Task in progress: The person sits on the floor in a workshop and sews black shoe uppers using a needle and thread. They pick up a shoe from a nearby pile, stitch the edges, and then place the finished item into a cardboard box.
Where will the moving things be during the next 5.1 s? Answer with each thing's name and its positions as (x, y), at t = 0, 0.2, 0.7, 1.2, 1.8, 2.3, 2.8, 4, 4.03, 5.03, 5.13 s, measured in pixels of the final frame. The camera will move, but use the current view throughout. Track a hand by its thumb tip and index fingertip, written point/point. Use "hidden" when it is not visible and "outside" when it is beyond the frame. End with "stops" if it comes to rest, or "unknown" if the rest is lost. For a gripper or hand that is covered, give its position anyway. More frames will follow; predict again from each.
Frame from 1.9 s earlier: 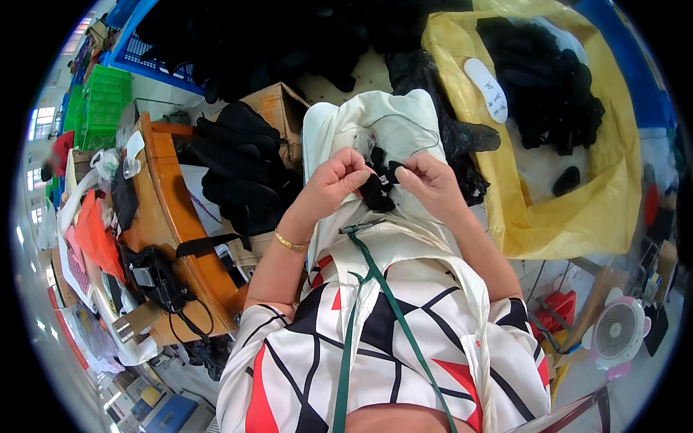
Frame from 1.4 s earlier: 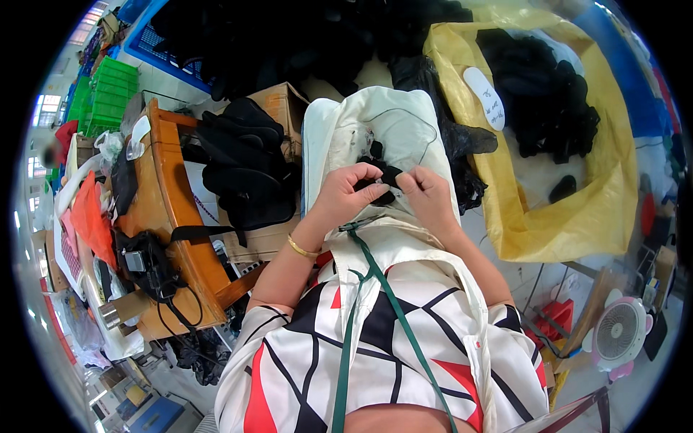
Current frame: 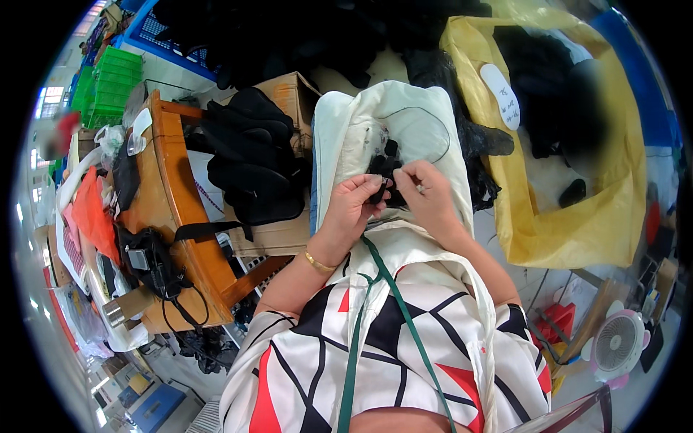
small black bow with silver center: (380, 186) (361, 170) (310, 165) (311, 166) (343, 181) (355, 193) (348, 192) (381, 196) (381, 196) (391, 215) (391, 215)
thread snips: hidden hidden hidden hidden (415, 198) (390, 191) (389, 203) (386, 222) stops
sewing needle with black thread: (393, 176) hidden hidden hidden hidden hidden hidden (387, 173) (387, 174) (394, 205) (393, 205)
left hand: (375, 178)/(383, 182) (353, 169)/(364, 172) (300, 167)/(316, 167) (302, 169)/(316, 166) (330, 182)/(348, 185) (341, 191)/(357, 197) (343, 191)/(351, 191) (377, 201)/(378, 198) (377, 200)/(379, 197) (380, 219)/(384, 207) (380, 219)/(383, 207)
right hand: (396, 176)/(403, 179) (386, 186)/(394, 189) (359, 250)/(374, 230) (397, 242)/(409, 237) (399, 221)/(401, 220) (381, 208)/(406, 209) (375, 225)/(397, 215) (395, 191)/(396, 185) (395, 191)/(395, 185) (411, 208)/(409, 206) (412, 208)/(408, 206)

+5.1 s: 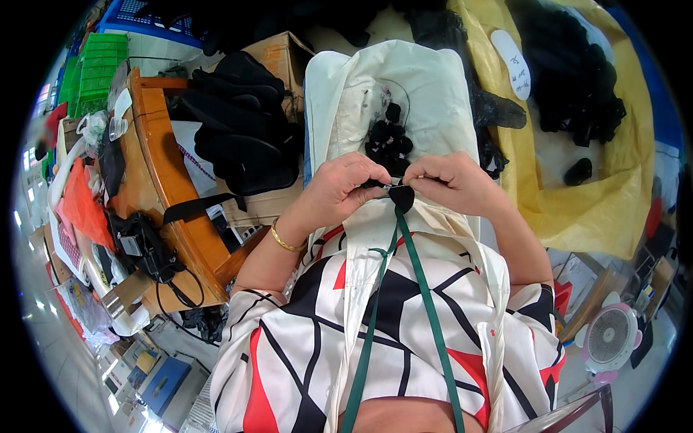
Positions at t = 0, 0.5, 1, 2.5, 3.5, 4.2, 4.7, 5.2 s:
small black bow with silver center: (393, 191) (391, 191) (390, 200) (390, 185) (381, 172) (385, 171) (402, 150) (413, 156)
sewing needle with black thread: (396, 180) (395, 179) (392, 191) (398, 185) (510, 194) hidden hidden hidden
left hand: (381, 193)/(385, 181) (379, 195)/(383, 182) (382, 201)/(387, 190) (394, 191)/(393, 178) (377, 179)/(376, 171) (374, 174)/(376, 167) (216, 144)/(227, 145) (281, 147)/(265, 142)
right hand: (417, 184)/(413, 181) (417, 185)/(412, 183) (409, 191)/(401, 194) (403, 214)/(393, 208) (538, 185)/(542, 195) (410, 172)/(407, 159) (409, 149)/(412, 151) (434, 146)/(424, 144)

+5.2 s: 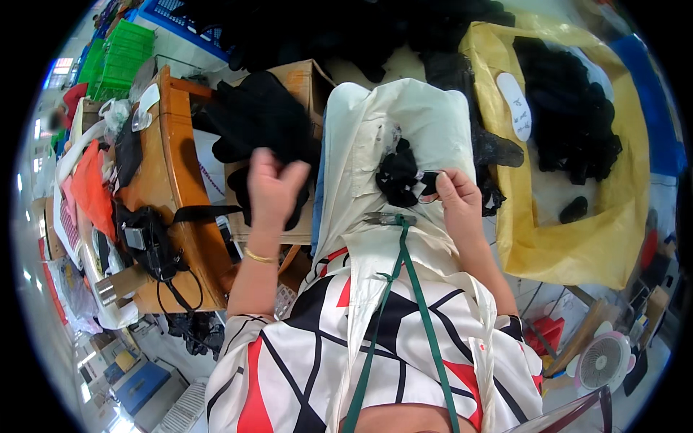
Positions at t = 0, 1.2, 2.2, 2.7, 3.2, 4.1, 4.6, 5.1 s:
black fabric shoe: (263, 179) (350, 188) (352, 189) (351, 190) (344, 200) (404, 167) (397, 167) (395, 160)
small black bow with silver center: (420, 186) hidden hidden hidden hidden hidden hidden (400, 199)
sewing needle with black thread: hidden (378, 186) (378, 189) (377, 191) (443, 186) (537, 184) (560, 194) (419, 195)
left hand: (300, 166)/(286, 160) (367, 183)/(370, 183) (366, 184)/(375, 184) (364, 185)/(369, 184) (381, 198)/(386, 193) (412, 182)/(407, 172) (408, 203)/(397, 190) (397, 192)/(399, 192)
right hand: (439, 178)/(430, 177) (386, 195)/(384, 196) (384, 197)/(383, 200) (382, 194)/(384, 194) (387, 184)/(387, 175) (563, 185)/(559, 185) (576, 195)/(575, 193) (433, 204)/(429, 199)

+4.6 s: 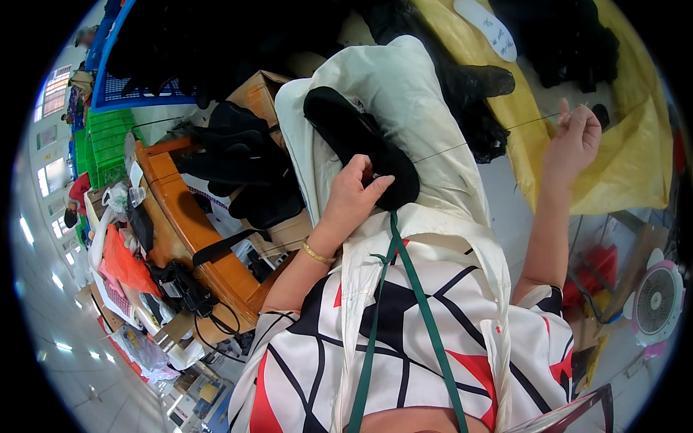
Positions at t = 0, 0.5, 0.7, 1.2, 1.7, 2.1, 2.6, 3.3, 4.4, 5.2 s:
small black bow with silver center: hidden (376, 178) (379, 177) (379, 178) (381, 178) (396, 181) (395, 179) (394, 185) (367, 179) (376, 192)
sewing needle with black thread: (561, 113) (391, 168) (383, 173) (381, 173) (384, 173) hidden hidden hidden hidden (599, 119)
left hand: (388, 179)/(373, 169) (369, 173)/(373, 171) (370, 172)/(374, 170) (371, 173)/(375, 171) (372, 174)/(375, 168) (389, 184)/(387, 176) (394, 185)/(393, 179) (387, 190)/(389, 183) (367, 183)/(366, 174) (371, 199)/(370, 187)
right hand: (580, 108)/(578, 106) (410, 173)/(404, 169) (399, 181)/(394, 175) (399, 181)/(392, 175) (400, 181)/(395, 176) (402, 185)/(402, 188) (402, 182)/(399, 181) (400, 164)/(392, 157) (373, 172)/(377, 170) (627, 101)/(621, 101)

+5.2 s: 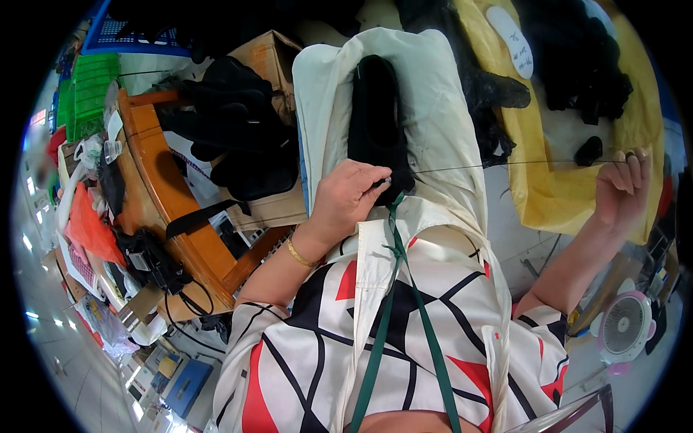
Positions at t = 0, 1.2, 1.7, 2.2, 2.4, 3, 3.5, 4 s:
sewing needle with black thread: (615, 161) (392, 166) (390, 167) (388, 167) (388, 167) (381, 148) (420, 96) (420, 110)
right hand: (643, 156)/(639, 154) (412, 171)/(404, 165) (405, 167)/(399, 164) (403, 168)/(396, 162) (405, 169)/(397, 163) (387, 155)/(387, 150) (432, 78)/(426, 91) (435, 113)/(429, 108)

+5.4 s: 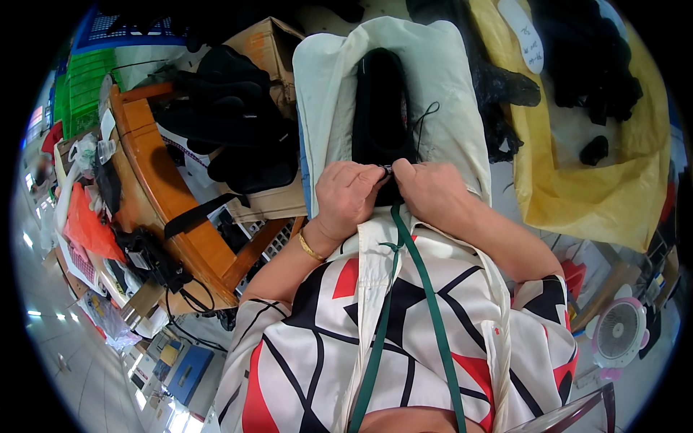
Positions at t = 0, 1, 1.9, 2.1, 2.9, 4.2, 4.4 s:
sewing needle with black thread: (392, 167) (391, 171) (376, 162) (376, 162) (361, 121) hidden hidden
left hand: (378, 179)/(381, 172) (378, 181)/(379, 172) (380, 180)/(379, 169) (380, 184)/(382, 172) (382, 182)/(381, 173) (388, 172)/(379, 164) (384, 183)/(353, 171)
right hand: (407, 185)/(409, 177) (406, 178)/(405, 171) (398, 165)/(398, 155) (394, 164)/(394, 161) (362, 123)/(370, 131) unknown

